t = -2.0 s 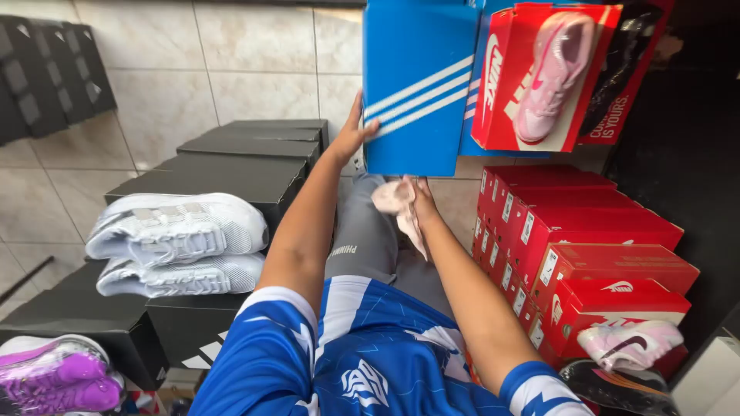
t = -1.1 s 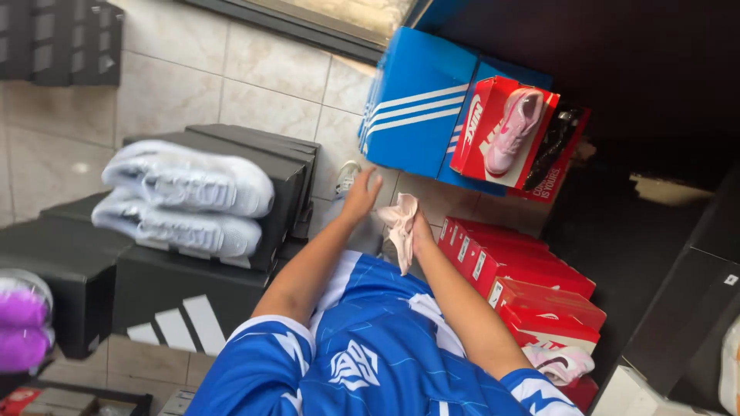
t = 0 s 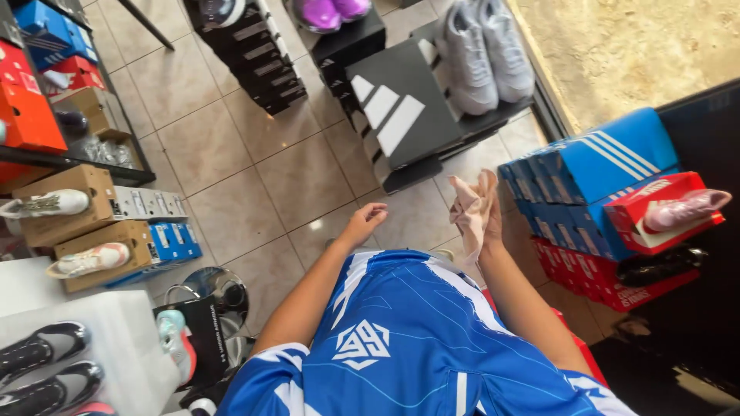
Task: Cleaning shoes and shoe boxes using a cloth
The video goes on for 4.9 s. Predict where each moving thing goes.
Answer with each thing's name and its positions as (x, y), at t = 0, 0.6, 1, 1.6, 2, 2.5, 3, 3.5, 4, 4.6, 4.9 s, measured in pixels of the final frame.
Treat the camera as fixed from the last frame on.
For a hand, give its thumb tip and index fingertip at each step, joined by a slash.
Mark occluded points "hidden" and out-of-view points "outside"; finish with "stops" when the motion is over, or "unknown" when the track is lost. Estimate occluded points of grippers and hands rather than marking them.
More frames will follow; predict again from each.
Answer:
pale pink cloth: (471, 211) (304, 194) (297, 150) (282, 47) (240, 29) (243, 14) (293, 17) (356, 22) outside outside outside
dark plastic-wrapped sneaker: (220, 12) (220, 12) (220, 12) (220, 12) outside outside (351, 27) (387, 16) outside outside (375, 25)
left hand: (385, 215)/(386, 206) (253, 209)/(257, 202) (246, 196)/(249, 189) (216, 26)/(218, 46) (221, 9)/(228, 23) outside (277, 26)/outside (350, 37)/(370, 7) outside outside outside
right hand: (503, 187)/(477, 186) (299, 163)/(296, 170) (299, 128)/(289, 137) (286, 25)/(271, 34) (254, 3)/(245, 12) outside (385, 43)/(375, 29) (353, 41)/(347, 15) outside outside outside

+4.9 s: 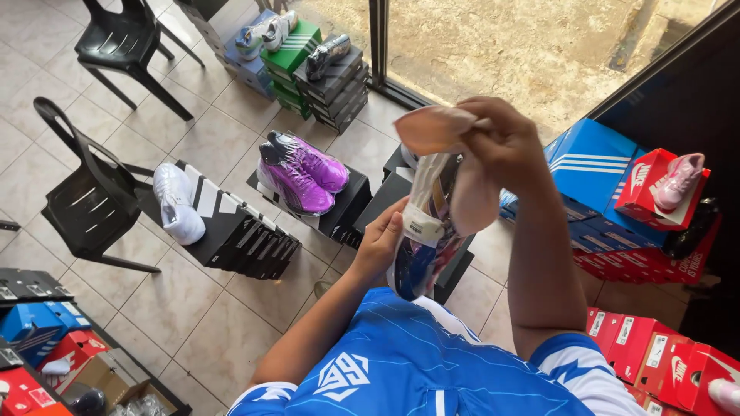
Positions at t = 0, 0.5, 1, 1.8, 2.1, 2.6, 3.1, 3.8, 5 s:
pale pink cloth: (453, 150) (475, 212) (438, 181) (457, 272) (453, 271) (453, 252) (473, 247) (253, 272) (172, 191)
dark plastic-wrapped sneaker: (428, 225) (427, 187) (401, 214) (454, 203) (413, 212) (418, 220) stops
left hand: (401, 213)/(415, 196) (383, 191)/(398, 181) (365, 191)/(399, 189) (455, 225)/(436, 165) (429, 199)/(393, 191) (423, 235)/(400, 219) (382, 227)/(384, 222) (223, 306)/(224, 300) (167, 194)/(165, 193)
right hand: (465, 134)/(454, 113) (451, 228)/(463, 191) (426, 184)/(448, 154) (463, 251)/(469, 228) (452, 268)/(453, 243) (454, 248)/(462, 239) (481, 238)/(488, 229) (249, 265)/(254, 257) (168, 184)/(179, 177)

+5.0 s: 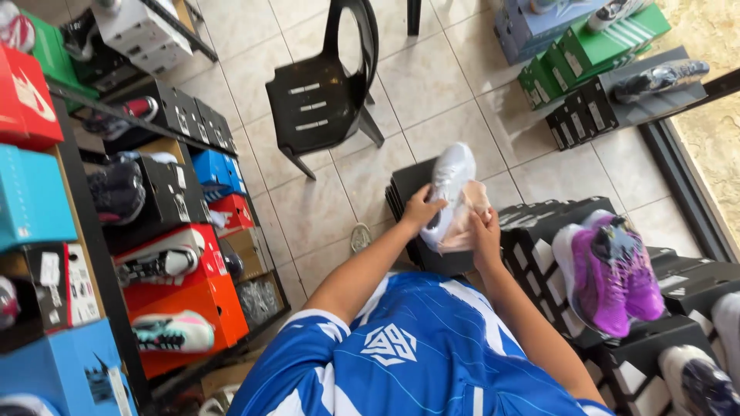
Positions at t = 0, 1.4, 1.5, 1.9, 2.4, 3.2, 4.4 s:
pale pink cloth: (467, 215) (362, 233) (353, 243) (354, 169) (458, 164) (431, 201) (546, 234)
white plastic-wrapped sneaker: (447, 194) (429, 163) (439, 149) (480, 147) (414, 136) (478, 153) (445, 251)
left hand: (447, 202)/(431, 185) (386, 168)/(435, 159) (384, 167)/(424, 154) (395, 208)/(400, 183) (375, 170)/(396, 126) (413, 210)/(432, 156) (344, 289)/(429, 188)
right hand: (472, 210)/(479, 203) (361, 243)/(388, 219) (352, 269)/(359, 229) (365, 167)/(346, 161) (450, 157)/(471, 141) (440, 178)/(457, 152) (494, 228)/(508, 211)

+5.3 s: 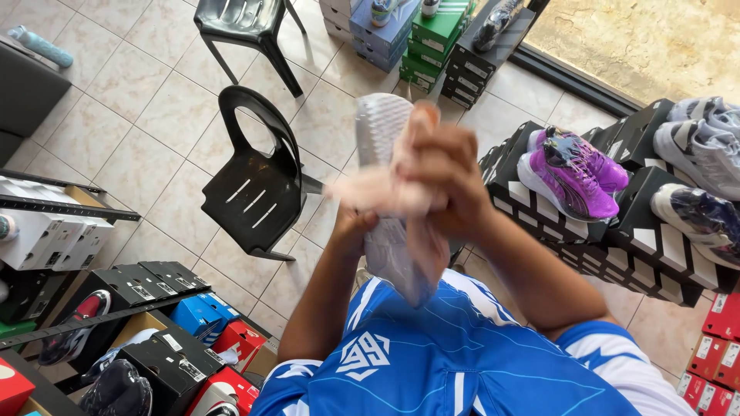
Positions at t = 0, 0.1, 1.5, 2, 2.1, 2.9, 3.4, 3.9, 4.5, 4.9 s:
pale pink cloth: (399, 191) (391, 241) (470, 150) (469, 251) (487, 261) (550, 269) (504, 266) (422, 278) (368, 229) (354, 218)
white plastic-wrapped sneaker: (393, 199) (367, 159) (426, 195) (464, 190) (446, 208) (476, 221) (449, 213) (402, 206) (397, 170) (401, 173)
black plastic chair: (254, 185) (254, 185) (254, 185) (254, 185) (254, 185) (254, 185) (254, 185) (254, 185) (246, 141) (252, 105)
left hand: (361, 195)/(380, 186) (340, 195)/(361, 171) (419, 226)/(419, 167) (445, 224)/(453, 169) (434, 235)/(461, 189) (460, 235)/(498, 218) (427, 228)/(458, 205) (368, 173)/(377, 141) (289, 147)/(290, 151) (275, 81)/(281, 90)
right hand: (396, 195)/(398, 176) (396, 273)/(380, 242) (475, 136)/(468, 126) (458, 225)/(445, 225) (482, 230)/(475, 221) (522, 238)/(508, 239) (476, 240)/(472, 238) (414, 247)/(414, 248) (387, 208)/(368, 208) (379, 211)/(367, 207)

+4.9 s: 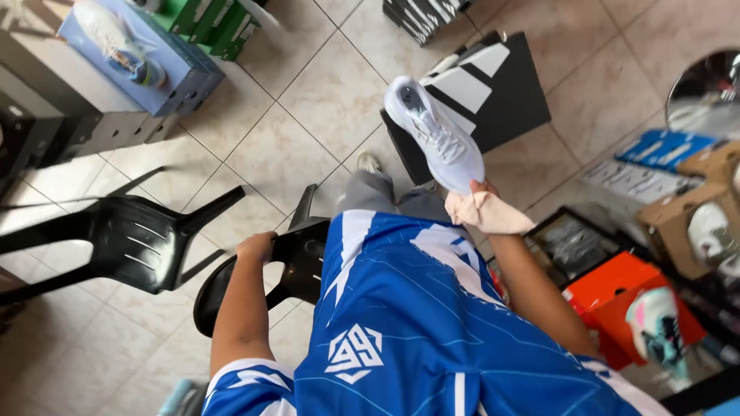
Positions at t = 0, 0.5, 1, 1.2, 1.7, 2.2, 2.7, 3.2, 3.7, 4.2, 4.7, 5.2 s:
pale pink cloth: (483, 211) (441, 203) (433, 211) (424, 223) (377, 228) (355, 229) (347, 238) (361, 252) (355, 210) (342, 265) (338, 229) (387, 232)
white plastic-wrapped sneaker: (436, 135) (426, 134) (426, 132) (422, 131) (435, 168) (417, 165) (411, 172) (428, 207) (418, 157) stops
black plastic chair: (283, 263) (195, 233) (337, 162) (337, 162) hidden hidden hidden hidden hidden hidden hidden hidden
black Adidas shoe box with white stripes: (476, 104) (476, 104) (476, 104) (476, 104) (390, 152) (373, 156) (373, 166) (360, 130) (332, 128) (354, 254) (358, 252) (358, 250)
left hand: (269, 244)/(276, 237) (188, 208)/(194, 205) (294, 116)/(299, 97) (370, 95)/(385, 56) (370, 143)/(390, 111) (350, 148)/(372, 123) (350, 169)/(366, 135) (317, 113)/(338, 92) (287, 114)/(311, 96) (318, 212)/(348, 210) (327, 212)/(340, 216) (326, 208)/(348, 208)
right hand: (481, 179)/(471, 192) (434, 164)/(438, 165) (438, 183)/(442, 167) (431, 193)/(435, 179) (384, 206)/(392, 198) (367, 207)/(373, 205) (367, 214)/(368, 216) (371, 227)/(370, 227) (367, 202)/(364, 195) (344, 261)/(351, 264) (339, 221)/(355, 209) (393, 233)/(406, 225)

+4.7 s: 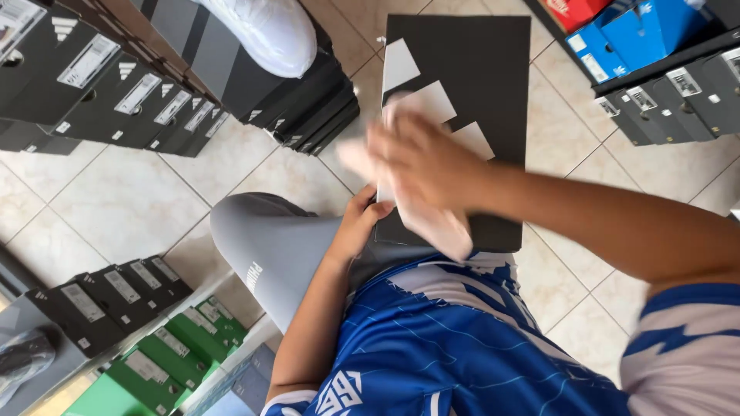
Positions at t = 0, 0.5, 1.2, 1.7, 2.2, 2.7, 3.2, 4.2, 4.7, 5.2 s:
pale pink cloth: (414, 185) (425, 90) (527, 74) (582, 172) (590, 192) (607, 91) (633, 118) (537, 186) (547, 202) (452, 235)
black Adidas shoe box with white stripes: (453, 133) (439, 140) (420, 143) (466, 125) (466, 142) (451, 157) (485, 138) (444, 121) (468, 114) (469, 105)
left hand: (384, 208)/(396, 186) (374, 208)/(384, 171) (396, 171)/(370, 136) (458, 140)/(416, 104) (401, 152)/(398, 135) (359, 176)/(352, 127) (439, 221)/(389, 164) (420, 186)/(390, 144) (469, 190)/(412, 150) (467, 197)/(429, 149)
right hand: (397, 183)/(371, 148) (427, 75)/(411, 48) (550, 21)/(538, 9) (577, 195)/(607, 169) (598, 151)/(576, 134) (589, 140)/(586, 111) (610, 148)/(614, 129) (531, 209)/(530, 189) (525, 198)/(557, 201) (429, 267)/(436, 247)

